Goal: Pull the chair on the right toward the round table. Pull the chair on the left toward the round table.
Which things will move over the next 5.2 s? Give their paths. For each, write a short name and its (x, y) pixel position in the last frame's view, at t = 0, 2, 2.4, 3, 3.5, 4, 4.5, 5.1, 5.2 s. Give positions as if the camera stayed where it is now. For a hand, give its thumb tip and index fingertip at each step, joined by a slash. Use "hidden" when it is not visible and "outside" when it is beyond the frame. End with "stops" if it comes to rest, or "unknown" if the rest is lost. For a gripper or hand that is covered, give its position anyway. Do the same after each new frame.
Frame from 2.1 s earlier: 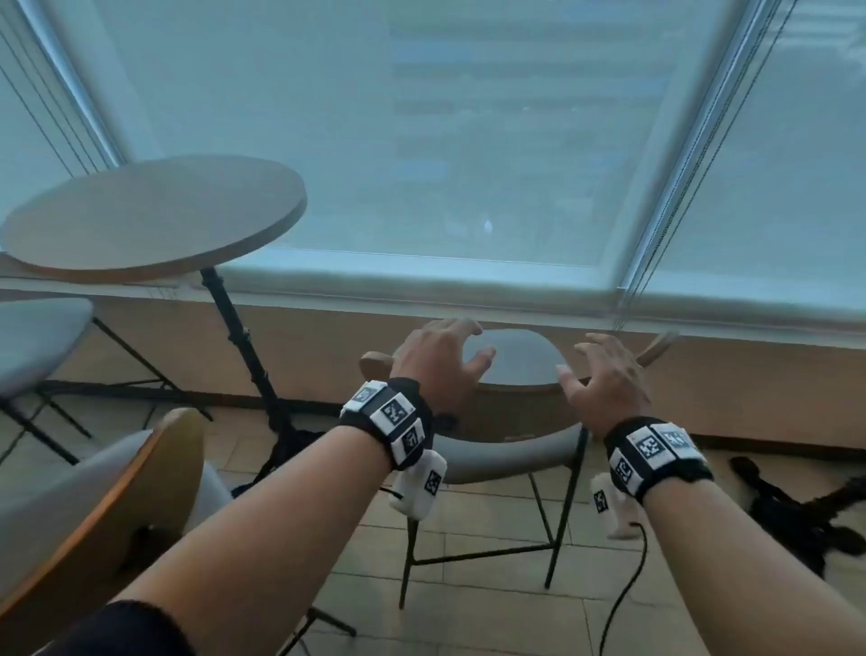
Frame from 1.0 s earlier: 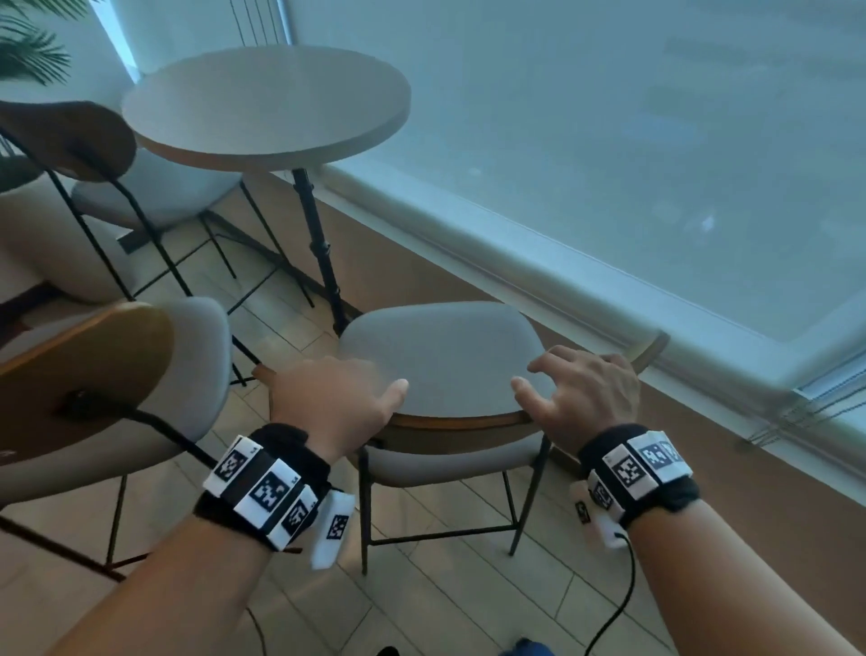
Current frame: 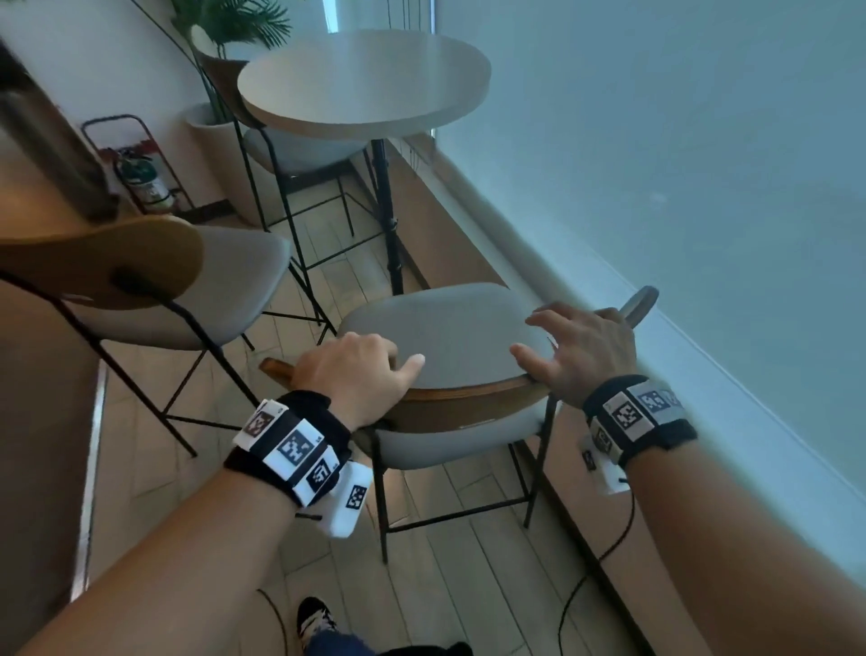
grey stool with wooden backrest: (453, 363) (474, 360) stops
grey stool with wooden backrest: (183, 287) (183, 287) (183, 287) (183, 287) (159, 271) (137, 276) (151, 266) (144, 253) (144, 252)

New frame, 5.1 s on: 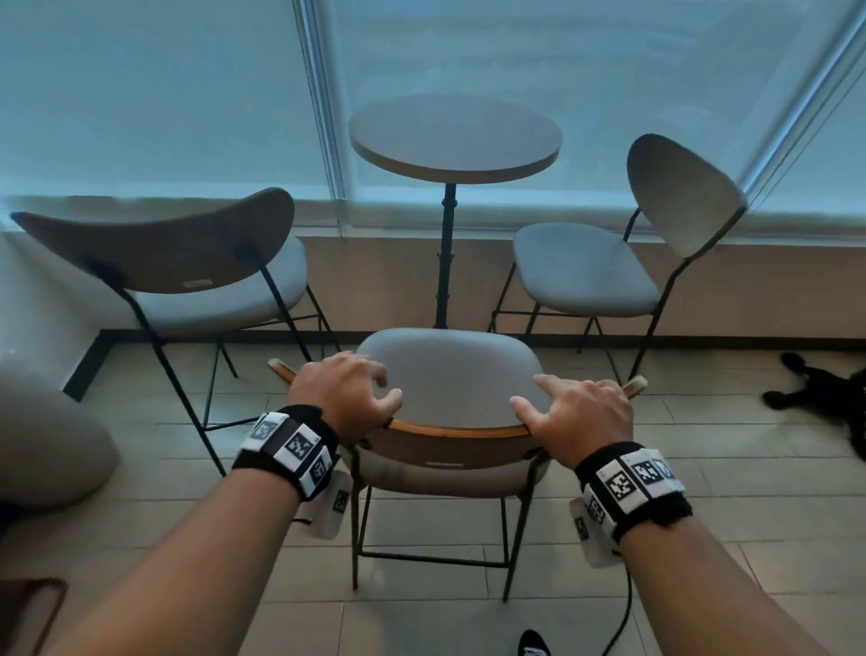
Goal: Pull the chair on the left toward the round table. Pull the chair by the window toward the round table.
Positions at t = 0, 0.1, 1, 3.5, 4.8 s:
grey stool with wooden backrest: (448, 403) (450, 401) (457, 388) stops
grey stool with wooden backrest: (214, 284) (214, 284) (214, 284) (214, 284) (231, 291)
left hand: (402, 387)/(384, 386) (398, 383)/(379, 383) (420, 360)/(405, 362) unknown
right hand: (518, 393)/(540, 375) (514, 392)/(536, 374) (529, 364)/(544, 349) unknown

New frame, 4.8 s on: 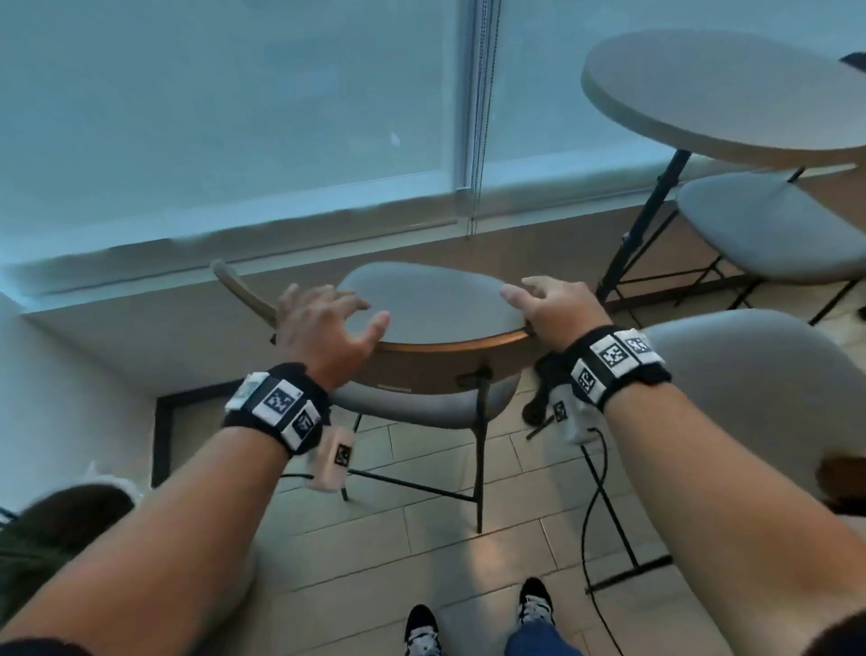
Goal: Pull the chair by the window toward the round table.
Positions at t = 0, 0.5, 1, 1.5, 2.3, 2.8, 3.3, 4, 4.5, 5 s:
grey stool with wooden backrest: (422, 341) (431, 328) (428, 332) (442, 320) (443, 331) (453, 329) (456, 334) (468, 322) stops
left hand: (381, 311)/(364, 315) (412, 298)/(404, 279) (356, 306)/(361, 298) (376, 294)/(387, 265) (402, 291)/(401, 271) (399, 286)/(394, 276) (398, 286)/(395, 277) (431, 273)/(423, 276) (405, 405)/(371, 373) (557, 502)/(559, 502)
right hand: (505, 286)/(527, 280) (432, 302)/(449, 314) (396, 319)/(402, 334) (391, 328)/(383, 359) (488, 340)/(511, 313) (488, 351)/(513, 326) (492, 357)/(514, 335) (500, 351)/(517, 324) (554, 500)/(546, 509) (607, 505)/(610, 521)

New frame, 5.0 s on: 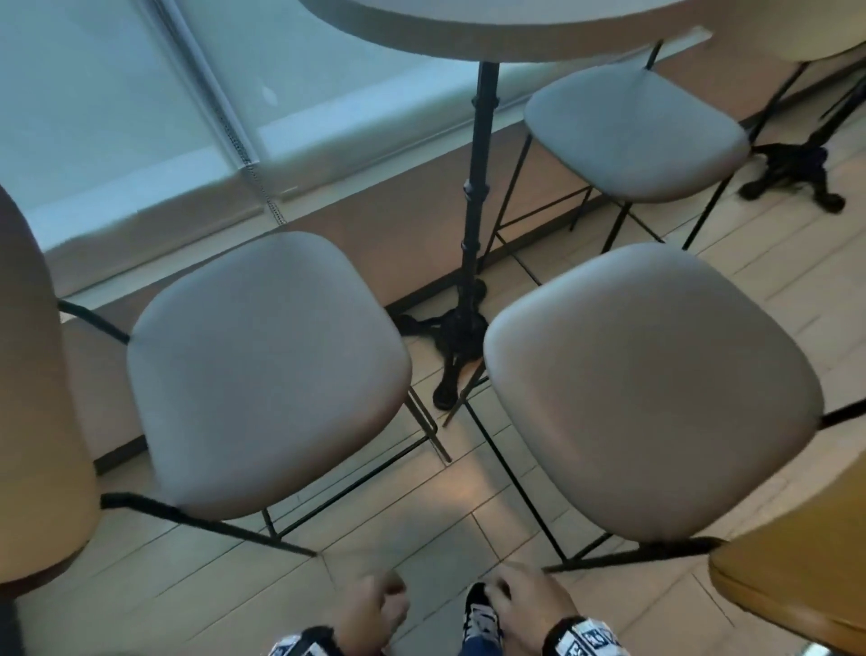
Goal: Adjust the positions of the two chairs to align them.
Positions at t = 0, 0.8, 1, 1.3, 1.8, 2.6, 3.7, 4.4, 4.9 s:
grey stool with wooden backrest: (264, 372) (263, 355) (261, 352) (257, 348) (259, 348) (253, 334) (273, 348) stops
left hand: (418, 607)/(424, 600) (401, 386)/(383, 340) (398, 382)/(380, 338) (392, 378)/(375, 335) (390, 375)/(364, 333) (384, 362)/(360, 323) unknown
right hand: (487, 580)/(496, 593) (489, 361)/(533, 331) (491, 363)/(532, 333) (498, 365)/(537, 334) (497, 381)/(535, 348) (496, 381)/(534, 349) unknown

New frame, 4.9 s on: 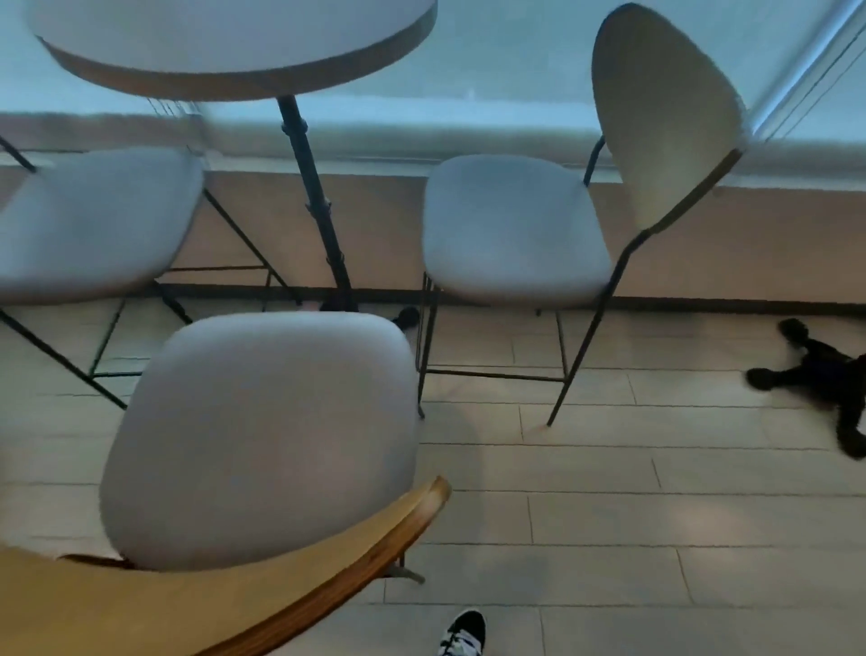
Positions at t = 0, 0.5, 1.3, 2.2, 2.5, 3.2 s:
grey stool with wooden backrest: (517, 230) (517, 230) (520, 232) (535, 230) stops

